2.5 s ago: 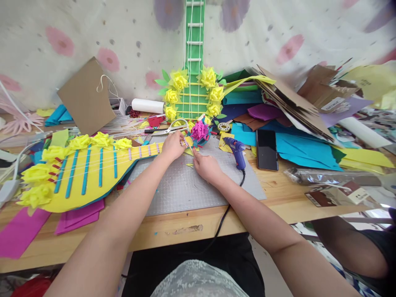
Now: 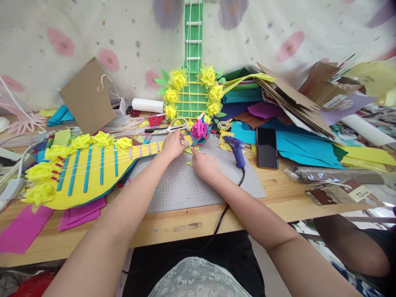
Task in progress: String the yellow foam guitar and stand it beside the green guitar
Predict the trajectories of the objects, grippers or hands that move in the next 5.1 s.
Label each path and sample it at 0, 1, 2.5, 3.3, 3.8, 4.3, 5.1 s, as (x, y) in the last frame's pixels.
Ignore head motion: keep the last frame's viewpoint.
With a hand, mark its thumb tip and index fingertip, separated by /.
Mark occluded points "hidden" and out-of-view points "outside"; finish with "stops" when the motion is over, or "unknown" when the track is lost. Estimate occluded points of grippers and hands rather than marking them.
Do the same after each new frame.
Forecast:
blue hot glue gun: (236, 148) (236, 148) (236, 148) (236, 148) (236, 143) (247, 140) (210, 147)
left hand: (185, 144)/(184, 138) (184, 146)/(184, 136) (159, 130)/(161, 129) unknown
right hand: (194, 157)/(192, 148) (195, 157)/(194, 148) (188, 149)/(187, 151) (243, 147)/(254, 140) (230, 148)/(234, 149) (237, 144)/(238, 150) (204, 152)/(208, 159)

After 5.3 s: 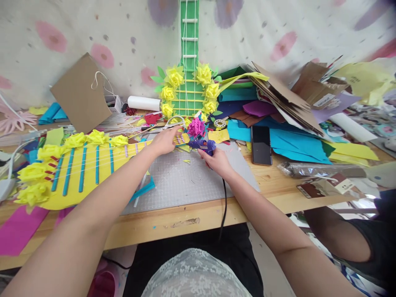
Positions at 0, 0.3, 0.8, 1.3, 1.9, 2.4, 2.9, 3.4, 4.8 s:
blue hot glue gun: (204, 145) (203, 145) (203, 145) (203, 145) (203, 145) (208, 144) (209, 143) (208, 145) (232, 143)
left hand: (173, 143)/(182, 127) (174, 143)/(182, 127) (172, 143)/(179, 127) (172, 143)/(179, 127) (173, 143)/(180, 127) (176, 142)/(182, 129) (172, 145)/(184, 139) stops
right hand: (199, 150)/(202, 155) (197, 149)/(201, 157) (196, 149)/(201, 158) (197, 149)/(201, 158) (196, 149)/(201, 158) (201, 148)/(203, 155) (202, 148)/(202, 152) (202, 148)/(201, 153) (224, 145)/(228, 147)

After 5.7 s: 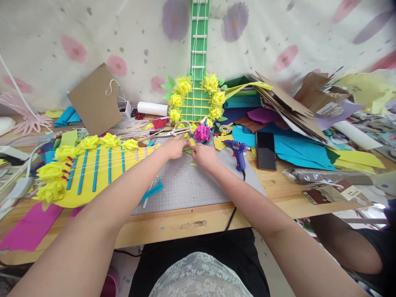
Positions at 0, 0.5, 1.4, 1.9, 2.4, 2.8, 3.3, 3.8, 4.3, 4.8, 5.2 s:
yellow foam guitar with flowers: (116, 164) (118, 165) (117, 163) (116, 161) (110, 154) (101, 139) (102, 137) (107, 142) (105, 142) (104, 146) (104, 149)
scissors with pale handles: (174, 131) (174, 131) (174, 131) (174, 131) (174, 131) (174, 131) (174, 131) (171, 144) stops
left hand: (180, 151)/(190, 146) (180, 151)/(190, 147) (179, 151)/(191, 147) (178, 146)/(183, 133) (171, 140)/(168, 121) (162, 115)/(151, 94) (159, 112)/(146, 92) (163, 110)/(149, 97) (163, 109)/(150, 98) (168, 125)/(168, 109) (172, 140)/(176, 126)
right hand: (194, 151)/(191, 148) (194, 150)/(193, 152) (194, 133)/(189, 132) (205, 126)/(199, 123) (216, 130)/(211, 124) (198, 141)/(196, 137) (191, 133)/(192, 129) (186, 152)/(190, 146) (186, 142)/(187, 136) (151, 146)/(154, 140) (155, 150)/(157, 145)

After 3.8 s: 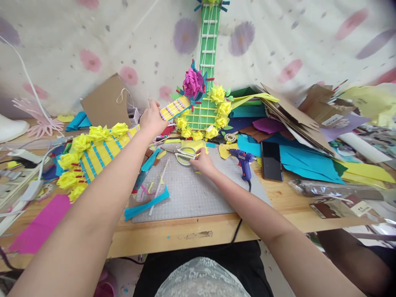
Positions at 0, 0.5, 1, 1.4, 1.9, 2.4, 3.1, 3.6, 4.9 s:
yellow foam guitar with flowers: (118, 148) (116, 148) (114, 152) (114, 155) (117, 159) (117, 159) (115, 167) stops
scissors with pale handles: (180, 153) (186, 165) stops
left hand: (171, 118)/(159, 105) (172, 118)/(160, 107) (177, 133)/(176, 117) (179, 148)/(183, 134) (182, 149)/(187, 137) (182, 151)/(185, 138) (180, 159)/(180, 145) stops
right hand: (192, 159)/(196, 153) (192, 149)/(193, 144) (159, 153)/(162, 147) (163, 157)/(165, 152) (169, 156)/(171, 150) (165, 158)/(166, 152) (202, 166)/(200, 152) (201, 165)/(199, 149) (201, 159)/(197, 149)

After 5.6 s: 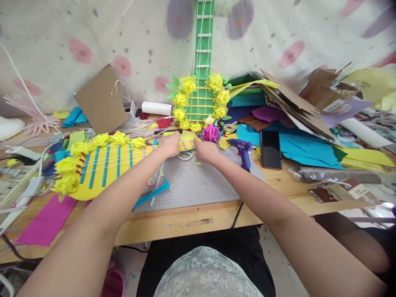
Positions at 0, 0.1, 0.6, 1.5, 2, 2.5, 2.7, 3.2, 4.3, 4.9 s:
yellow foam guitar with flowers: (115, 163) (116, 162) (116, 161) (116, 161) (116, 159) (117, 155) (123, 141) (155, 117) (164, 113) (169, 107)
left hand: (180, 153)/(178, 138) (180, 153)/(178, 138) (180, 154)/(179, 137) (182, 139)/(183, 130) (177, 143)/(174, 131) (168, 149)/(165, 131) (173, 125)/(162, 105) unknown
right hand: (197, 150)/(195, 138) (197, 151)/(195, 139) (197, 149)/(196, 134) (200, 149)/(196, 140) (201, 150)/(197, 142) (196, 156)/(191, 152) (172, 159)/(170, 155) (170, 126)/(165, 122) (188, 111)/(181, 112) (189, 104)/(182, 108)

